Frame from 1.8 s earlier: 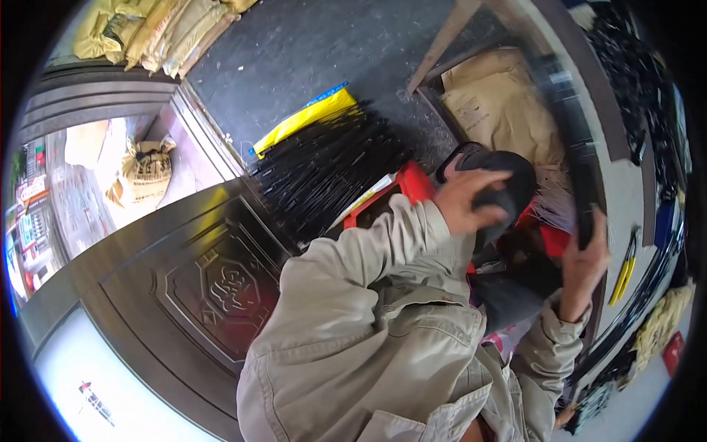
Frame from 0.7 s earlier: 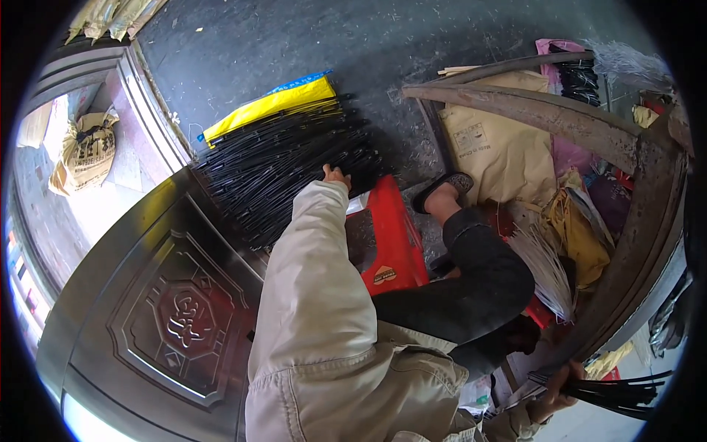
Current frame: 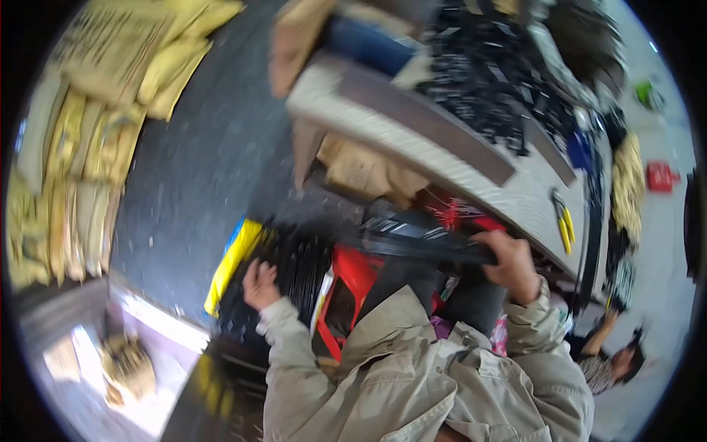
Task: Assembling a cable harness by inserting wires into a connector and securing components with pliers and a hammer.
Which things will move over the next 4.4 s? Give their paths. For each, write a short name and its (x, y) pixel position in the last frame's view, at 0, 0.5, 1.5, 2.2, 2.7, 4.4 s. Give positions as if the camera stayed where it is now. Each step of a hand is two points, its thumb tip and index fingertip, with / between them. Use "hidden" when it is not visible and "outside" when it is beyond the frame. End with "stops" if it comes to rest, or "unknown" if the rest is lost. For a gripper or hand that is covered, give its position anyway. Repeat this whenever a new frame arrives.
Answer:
bundle of black metal ribs: (425, 243) (480, 307) (571, 272) (540, 317) (545, 320) (550, 293)
left hand: (265, 266)/(256, 261) (540, 256)/(551, 242) (579, 315)/(581, 294) (533, 319)/(529, 305) (539, 328)/(552, 299) (558, 302)/(552, 283)
right hand: (485, 261)/(480, 241) (436, 309)/(437, 299) (474, 357)/(470, 354) (548, 324)/(558, 315) (546, 328)/(551, 310) (528, 157)/(529, 152)

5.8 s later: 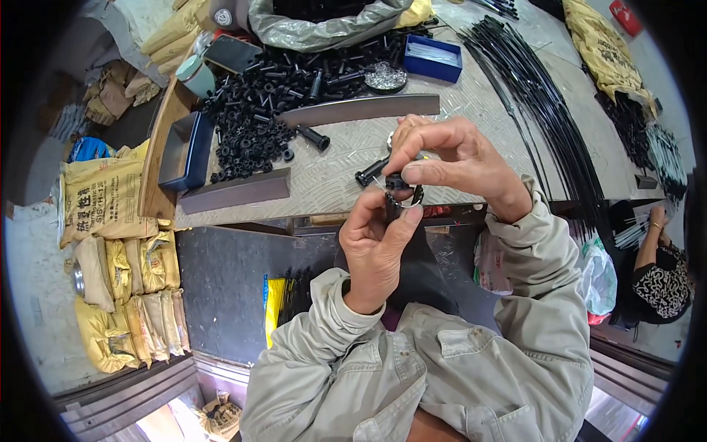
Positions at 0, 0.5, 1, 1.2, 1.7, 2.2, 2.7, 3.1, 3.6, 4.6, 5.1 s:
bundle of black metal ribs: (400, 203) (410, 203) (400, 211) (398, 214) (392, 242) (366, 276) (355, 313) (347, 309) (337, 279) (363, 312) (339, 314)
black plastic notched ring: (398, 181) (412, 178) (411, 196) (408, 200) (390, 225) (360, 256) (343, 297) (320, 294) (321, 269) (341, 311) (329, 305)
left hand: (414, 215)/(401, 196) (427, 211)/(413, 194) (413, 228)/(401, 205) (410, 226)/(393, 191) (387, 246)/(376, 215) (347, 274)/(343, 241) (331, 313)/(346, 282) (314, 306)/(320, 284) (323, 278)/(314, 252) (370, 325)/(361, 300) (321, 324)/(352, 293)
right hand: (408, 183)/(397, 174) (425, 186)/(424, 174) (415, 208)/(416, 191) (414, 210)/(413, 197) (404, 243)/(396, 216) (367, 281)/(381, 258) (356, 309)/(368, 284) (341, 306)/(341, 276) (335, 280)/(336, 258) (366, 300)/(359, 294) (397, 175)/(401, 151)

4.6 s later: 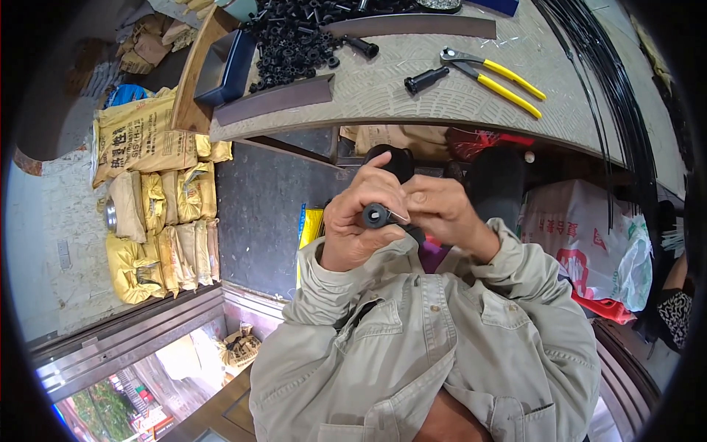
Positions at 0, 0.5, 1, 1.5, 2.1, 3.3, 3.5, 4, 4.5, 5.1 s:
bundle of black metal ribs: (400, 225) (372, 217) (369, 213) (379, 194) (381, 195) (406, 238) (416, 253) (397, 220) (370, 187) (369, 169)
black plastic notched ring: (374, 215) (362, 206) (364, 206) (373, 186) (376, 190) (403, 235) (414, 250) (394, 216) (367, 182) (367, 165)
yellow-handled pliers: (492, 76) (492, 76) (481, 72) (528, 83) (457, 180) (477, 230) (485, 261) (462, 208) (494, 77) outside
left hand: (406, 235)/(400, 207) (348, 223)/(391, 199) (355, 228)/(387, 206) (373, 201)/(397, 189) (377, 206)/(395, 174) (429, 289)/(441, 211) (428, 294)/(458, 228) (424, 243)/(422, 191) (370, 190)/(392, 155) (363, 168)/(392, 149)
right hand: (405, 217)/(398, 206) (449, 92)/(455, 67) (451, 78)/(454, 47) (515, 109)/(504, 106) (484, 161)/(464, 140) (514, 233)/(492, 195) (517, 286)/(487, 255) (486, 215)/(473, 191) (479, 104)/(474, 110) (442, 2)/outside

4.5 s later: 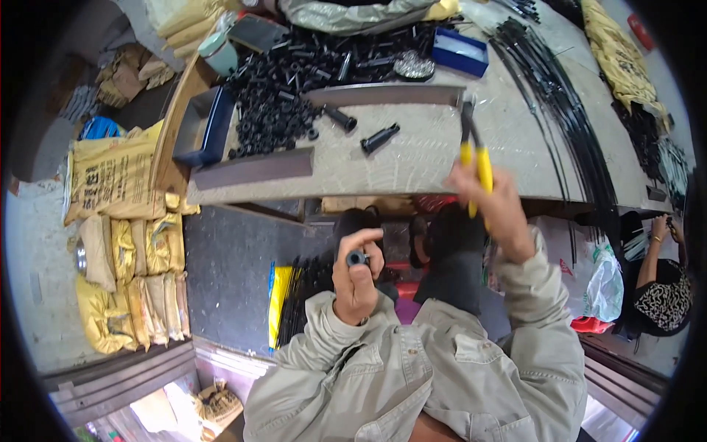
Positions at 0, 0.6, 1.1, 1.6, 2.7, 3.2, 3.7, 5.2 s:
bundle of black metal ribs: (359, 263) (357, 245) (372, 236) (398, 277) (391, 291) (377, 285) (365, 284) (385, 287)
black plastic notched ring: (356, 259) (354, 241) (370, 232) (396, 273) (388, 288) (375, 282) (362, 281) (383, 284)
yellow-handled pliers: (473, 155) (419, 49) (454, 166) (468, 237) (463, 249) (445, 248) (432, 272) (448, 282)
left hand: (361, 269)/(376, 230) (354, 248)/(375, 223) (357, 240)/(395, 223) (393, 290)/(410, 261) (387, 309)/(402, 271) (376, 301)/(389, 266) (358, 298)/(383, 269) (388, 299)/(405, 267)
right hand: (457, 179)/(451, 183) (422, 65)/(429, 60) (411, 216)/(419, 214) (411, 276)/(417, 266) (408, 286)/(411, 275) (389, 280)/(393, 272) (461, 272)/(444, 254) (477, 299)/(471, 295)

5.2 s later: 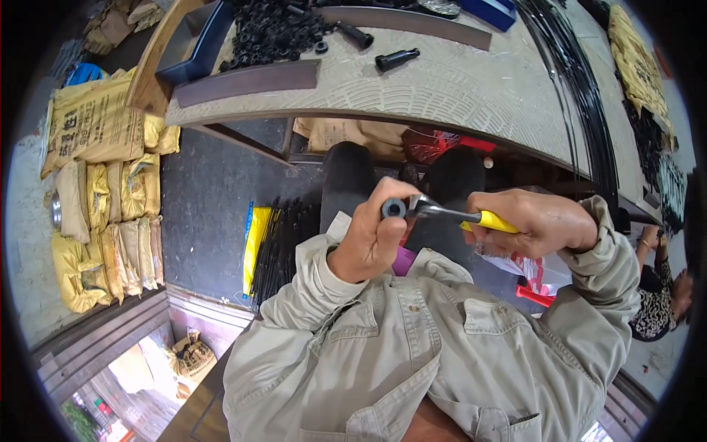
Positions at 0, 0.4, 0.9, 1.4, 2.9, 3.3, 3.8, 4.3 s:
bundle of black metal ribs: (395, 212) (175, 293) hidden hidden hidden hidden hidden hidden
black plastic notched ring: (393, 209) (100, 398) hidden hidden hidden hidden hidden hidden
yellow-handled pliers: (464, 217) (514, 78) (527, 91) stops
bundle of black metal ribs: hidden hidden hidden hidden (604, 46) outside (548, 17) outside
left hand: (404, 224)/(416, 194) (113, 425)/(76, 373) (300, 200)/(286, 191) (392, 215)/(389, 202) (393, 206)/(391, 202) (607, 48)/(594, 40) outside outside
right hand: (493, 241)/(486, 236) (530, 93)/(530, 76) (564, 114)/(578, 101) (558, 99)/(566, 95) (612, 33)/(608, 39) (577, 19)/(583, 21) (565, 65)/(542, 61) (608, 75)/(588, 72)

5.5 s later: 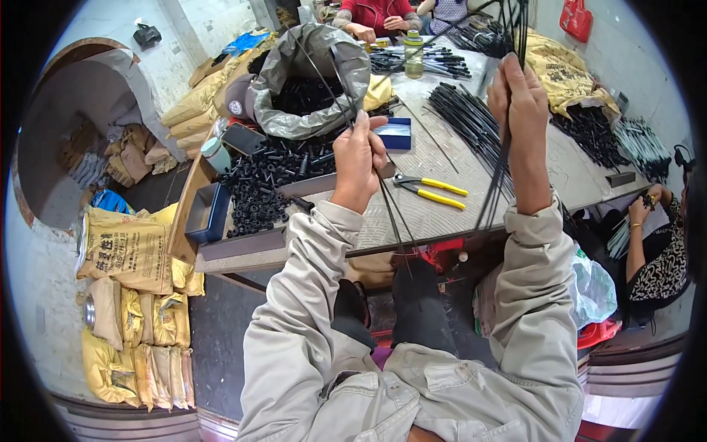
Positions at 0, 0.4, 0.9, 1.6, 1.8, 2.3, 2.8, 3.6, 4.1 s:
bundle of black metal ribs: (508, 116) (392, 147) (371, 149) (372, 181) (388, 152) (344, 200) (362, 218) (366, 232) (365, 233)
left hand: (361, 114)/(384, 122) (378, 119)/(404, 126) (373, 133)/(386, 127) (360, 152)/(371, 144) (369, 170)/(377, 166) (344, 180)/(358, 156) (378, 262)/(376, 214) (369, 245)/(375, 214) (359, 240)/(375, 213)
right hand: (500, 62)/(491, 87) (397, 178)/(399, 183) (382, 173)/(372, 178) (381, 202)/(364, 207) (389, 167)/(367, 171) (364, 264)/(355, 258) (369, 276)/(364, 263) (393, 131)/(393, 132) (391, 129)/(391, 130)

